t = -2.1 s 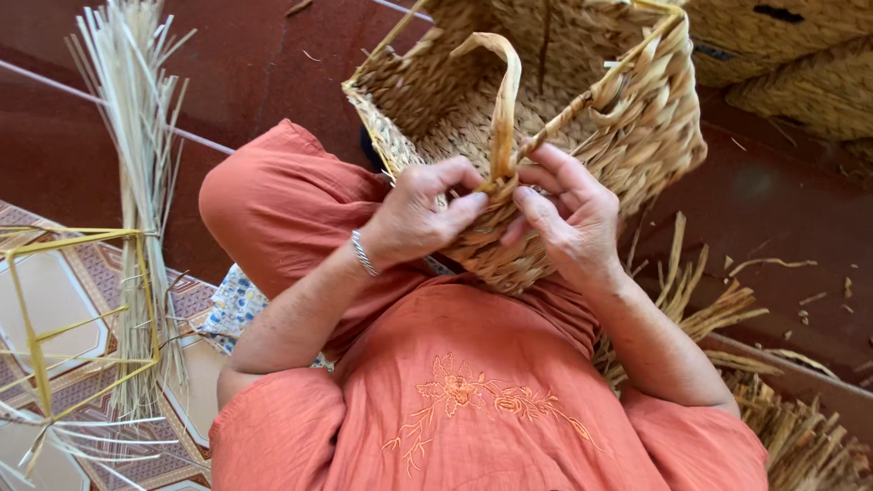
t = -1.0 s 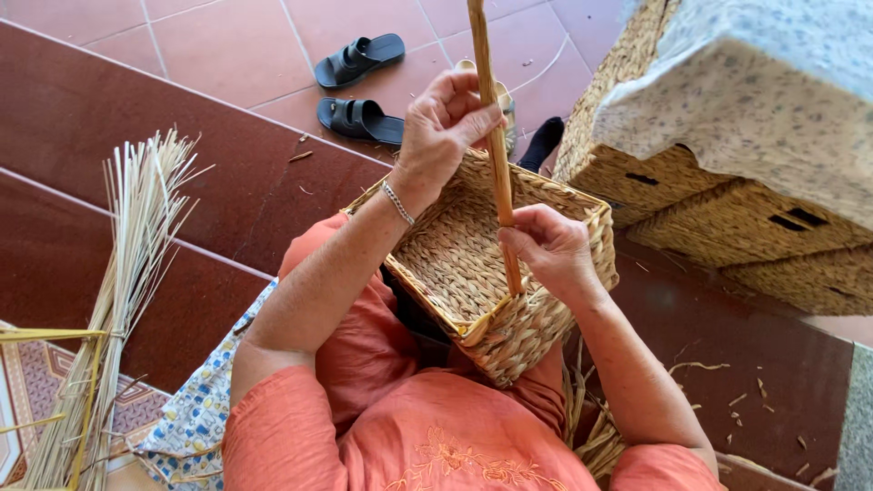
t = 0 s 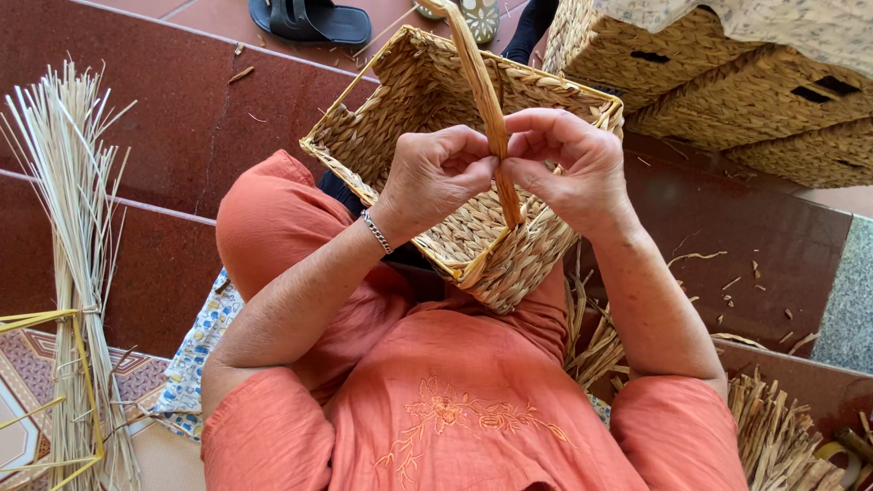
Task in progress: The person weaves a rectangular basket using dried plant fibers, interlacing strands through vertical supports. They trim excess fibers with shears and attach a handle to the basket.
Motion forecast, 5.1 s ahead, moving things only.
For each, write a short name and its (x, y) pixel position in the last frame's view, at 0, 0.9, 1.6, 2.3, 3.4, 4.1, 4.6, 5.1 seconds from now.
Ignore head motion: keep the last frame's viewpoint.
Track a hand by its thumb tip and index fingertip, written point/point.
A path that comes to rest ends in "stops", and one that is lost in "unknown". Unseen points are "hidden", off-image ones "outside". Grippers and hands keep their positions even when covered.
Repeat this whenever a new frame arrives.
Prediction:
rectangular woven basket: (464, 170) (468, 172) (467, 166) (481, 175) (496, 177) (478, 162) stops
long dried fiber strand: (488, 109) (485, 114) (547, 130) (594, 72) (623, 199) (461, 136) (448, 179) (440, 166)
left hand: (492, 161)/(496, 154) (482, 157)/(472, 157) (486, 176)/(490, 164) (536, 165)/(539, 95) (483, 90)/(465, 89) (510, 221)/(506, 215) (480, 197)/(486, 206) (459, 167)/(461, 169)
right hand: (504, 165)/(506, 124) (516, 188)/(524, 160) (633, 140)/(610, 151) (603, 192)/(584, 156) (834, 147)/(783, 139) (525, 192)/(491, 171) (545, 225)/(567, 224) (547, 237)/(559, 238)

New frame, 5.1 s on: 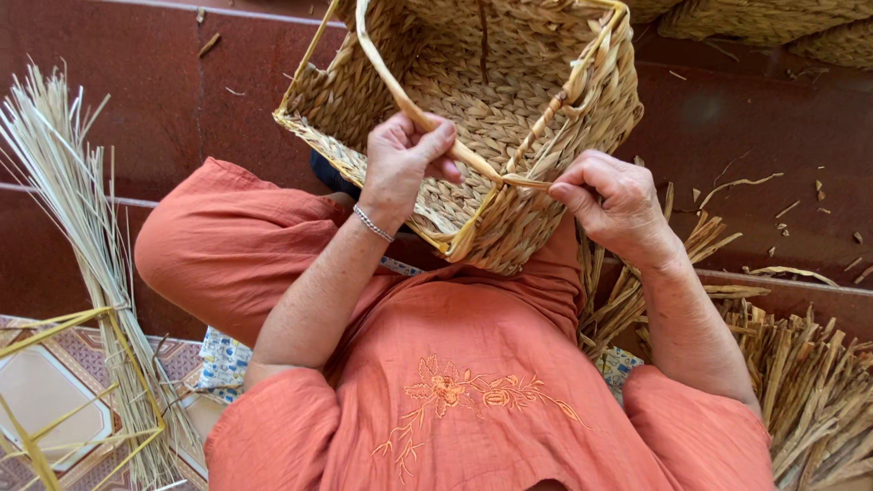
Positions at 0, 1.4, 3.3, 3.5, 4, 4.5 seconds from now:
rectangular woven basket: (461, 109) (462, 128) stops
long dried fiber strand: (423, 123) (451, 105) hidden (389, 116) (390, 119) (364, 121)
left hand: (445, 120)/(448, 121) (461, 71)/(465, 65) unknown
right hand: (550, 189)/(564, 188) (517, 141)/(525, 137) (530, 227)/(530, 223) (508, 231)/(518, 224) (498, 222)/(521, 226) (501, 222)/(524, 219)

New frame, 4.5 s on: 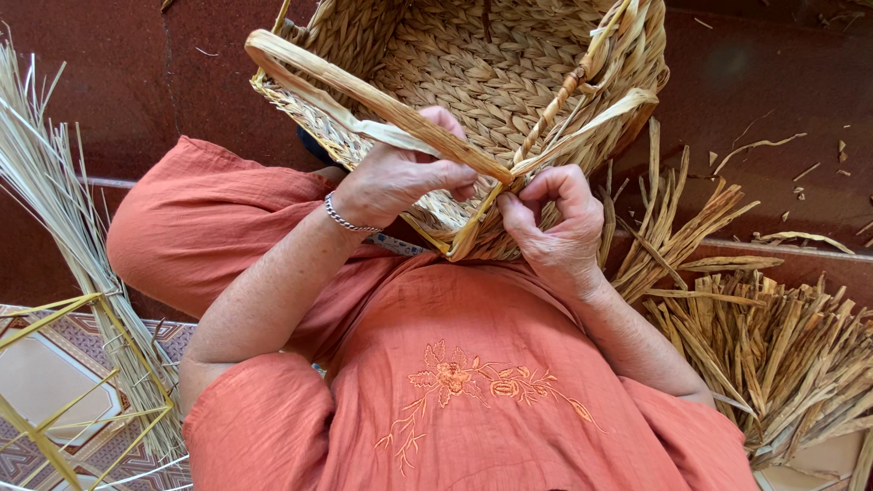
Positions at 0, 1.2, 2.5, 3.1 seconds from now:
long dried fiber strand: (355, 89) (352, 99) (604, 240) (513, 217)
left hand: (469, 166)/(460, 149) (478, 180)/(481, 157) (492, 216)/(489, 159) (485, 200)/(486, 159)
right hand: (506, 197)/(531, 195) (504, 196)/(521, 190) (727, 267)/(748, 258) (512, 228)/(537, 242)

